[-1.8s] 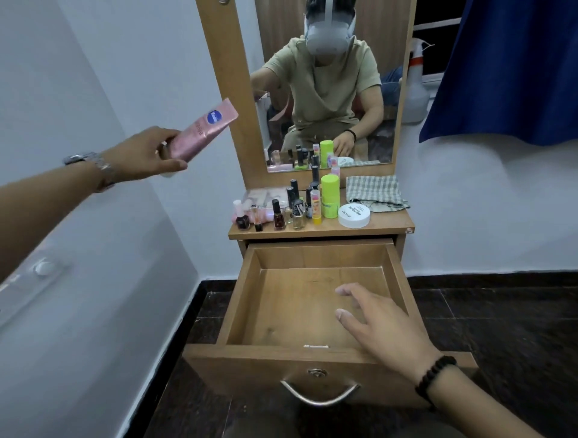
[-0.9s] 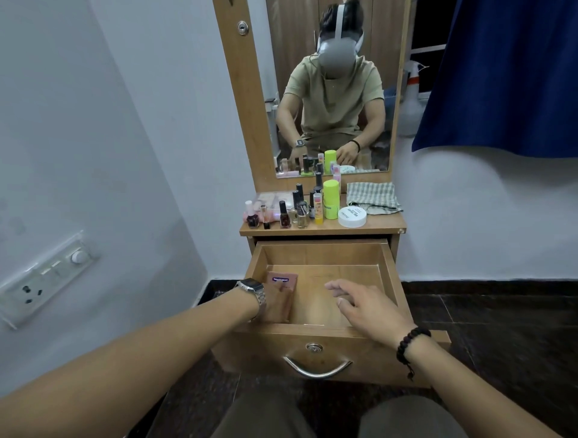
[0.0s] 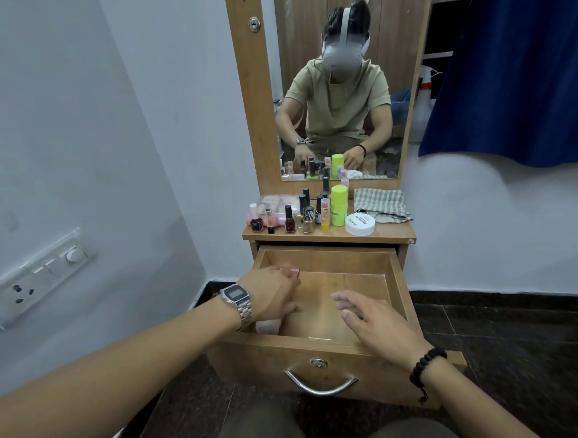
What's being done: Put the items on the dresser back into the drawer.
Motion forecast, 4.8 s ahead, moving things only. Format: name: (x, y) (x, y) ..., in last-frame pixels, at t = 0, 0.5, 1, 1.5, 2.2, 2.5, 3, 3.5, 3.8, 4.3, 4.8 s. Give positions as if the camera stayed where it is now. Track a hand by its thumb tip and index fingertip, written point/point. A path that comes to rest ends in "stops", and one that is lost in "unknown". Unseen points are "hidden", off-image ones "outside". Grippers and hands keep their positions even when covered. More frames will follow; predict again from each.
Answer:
clear plastic makeup case: (279, 203) (279, 203) (279, 203) (279, 203) (271, 204) (265, 204) (199, 197) (324, 297) (357, 298) (366, 298) (365, 289)
left hand: (304, 301)/(296, 281) (248, 184)/(242, 188) (273, 205)/(259, 215) (260, 211)/(255, 213) (250, 214)/(251, 216) (244, 209)/(245, 211) (175, 205)/(176, 202) (300, 287)/(301, 286) (334, 292)/(333, 297) (363, 323)/(342, 294) (360, 314)/(342, 283)
right hand: (345, 308)/(329, 293) (340, 308)/(327, 292) (336, 313)/(323, 295) (335, 316)/(324, 299) (334, 313)/(325, 298) (333, 314)/(324, 299) (348, 293)/(339, 288) (403, 249)/(398, 242) (405, 261)/(401, 252) (409, 266)/(405, 256) (402, 278)/(397, 264)

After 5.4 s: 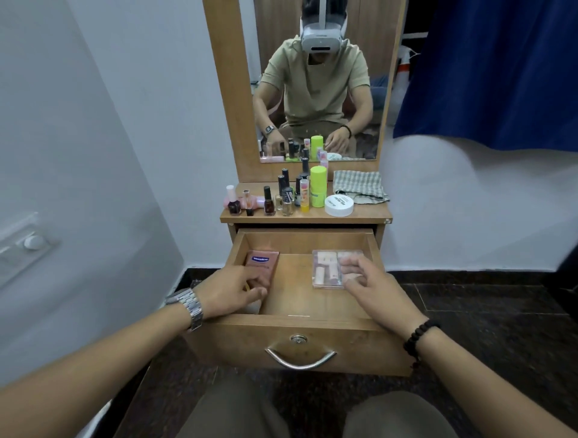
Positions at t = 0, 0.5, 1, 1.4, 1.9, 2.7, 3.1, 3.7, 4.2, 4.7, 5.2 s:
small pink bottle with pale cap: (250, 202) (250, 202) (249, 203) (221, 193) (231, 260) (300, 292) (331, 298) (341, 297) (340, 296) (321, 297) (321, 297)
left hand: (266, 290)/(268, 291) (208, 211)/(212, 192) (230, 205)/(235, 197) (207, 195)/(205, 188) (212, 266)/(207, 252) (286, 295)/(280, 282) (312, 305)/(310, 287) (325, 300)/(326, 286) (316, 291)/(315, 281) (260, 290)/(257, 304) (259, 291)/(247, 307)
right hand: (344, 276)/(339, 260) (340, 280)/(335, 266) (341, 285)/(334, 272) (340, 286)/(334, 273) (341, 285)/(335, 273) (346, 276)/(340, 267) (347, 273)/(341, 265) (347, 275)/(341, 265) (347, 277)/(340, 267) (348, 278)/(341, 264) (318, 215)/(334, 199)

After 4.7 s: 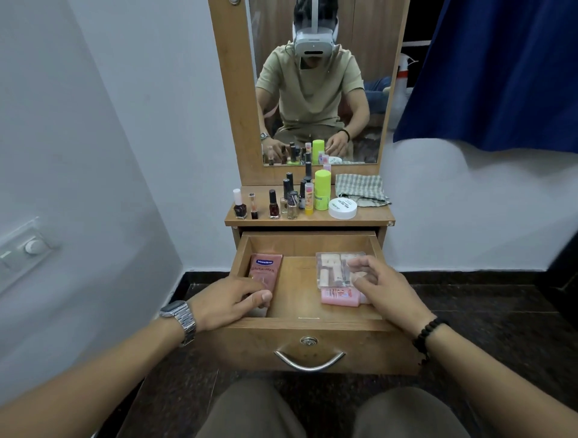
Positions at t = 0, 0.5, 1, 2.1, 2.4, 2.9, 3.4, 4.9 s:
round white cream jar: (342, 208) (338, 207) (353, 208) (289, 263) stops
lime green bottle: (322, 190) (322, 190) (322, 190) (322, 190) (322, 190) (322, 190) (332, 193) (281, 267)
left hand: (270, 290)/(266, 304) (269, 291)/(256, 307) stops
right hand: (355, 277)/(347, 263) (323, 217)/(337, 201) (341, 218)/(354, 201) (292, 276)/(293, 261) (283, 271)/(294, 259) (343, 185)/(317, 166) (333, 187)/(328, 173) (273, 268)/(279, 242)

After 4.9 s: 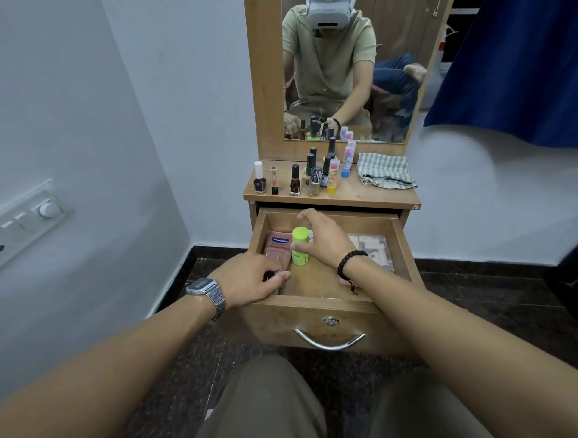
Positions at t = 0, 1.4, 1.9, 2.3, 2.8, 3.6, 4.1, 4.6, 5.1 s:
lip balm with blue base: (348, 160) (365, 160) (316, 257) (297, 260) stops
lip balm with yellow base: (332, 176) (332, 176) (332, 176) (332, 176) (332, 176) (334, 178) (311, 247) (292, 273) (292, 272)
right hand: (291, 245)/(298, 219) (367, 153)/(363, 150) (321, 252)/(313, 241) (302, 252)/(294, 247) (292, 250)/(288, 241) (341, 171)/(337, 164) (313, 246)/(305, 237) (290, 266)/(280, 257) (295, 264)/(283, 253)

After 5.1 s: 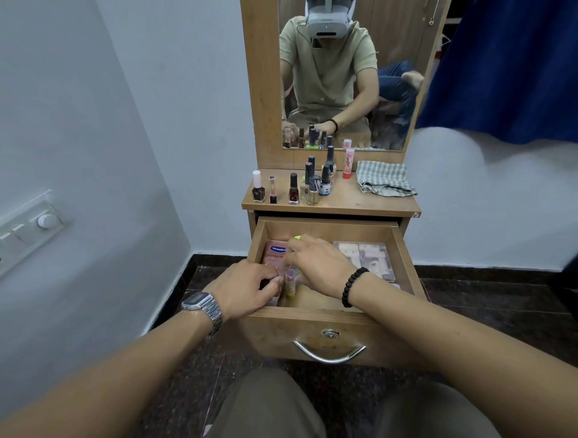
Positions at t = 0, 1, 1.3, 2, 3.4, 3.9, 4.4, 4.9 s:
lip balm with red base: (348, 163) (348, 163) (349, 165) (294, 286) (288, 291) stops
dark nail polish with white cap: (257, 187) (257, 187) (257, 187) (257, 187) (257, 187) (257, 188) (326, 236) (334, 243)
left hand: (281, 276)/(270, 294) (282, 278)/(269, 294) (282, 278)/(270, 293) (266, 259)/(264, 272) (253, 186)/(258, 161) (251, 176)/(258, 177) (320, 225)/(325, 224) (333, 233)/(335, 232)
right hand: (294, 274)/(282, 263) (359, 161)/(350, 136) (353, 161)/(346, 156) (302, 283)/(290, 272) (341, 274)/(330, 248) (371, 273)/(361, 251) (385, 257)/(376, 237) (387, 260)/(381, 241)

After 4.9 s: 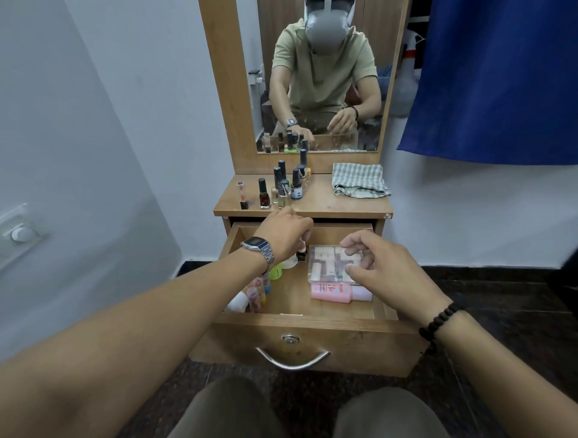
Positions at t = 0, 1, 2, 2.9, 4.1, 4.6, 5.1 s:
slim lipstick with black base: (242, 196) (242, 196) (279, 239) (303, 263) stops
dark red nail polish with black cap: (264, 194) (264, 194) (264, 194) (264, 194) (262, 195) (291, 266) (290, 274)
left hand: (303, 238)/(303, 238) (306, 218)/(307, 221) (281, 239)/(282, 236) (310, 262)/(308, 252) (263, 192)/(261, 188) (290, 265)/(292, 251) (295, 270)/(292, 260)
right hand: (348, 266)/(341, 246) (351, 271)/(342, 253) (348, 275)/(339, 257) (350, 274)/(340, 258) (352, 271)/(342, 257) (350, 276)/(340, 262) (349, 278)/(342, 260)

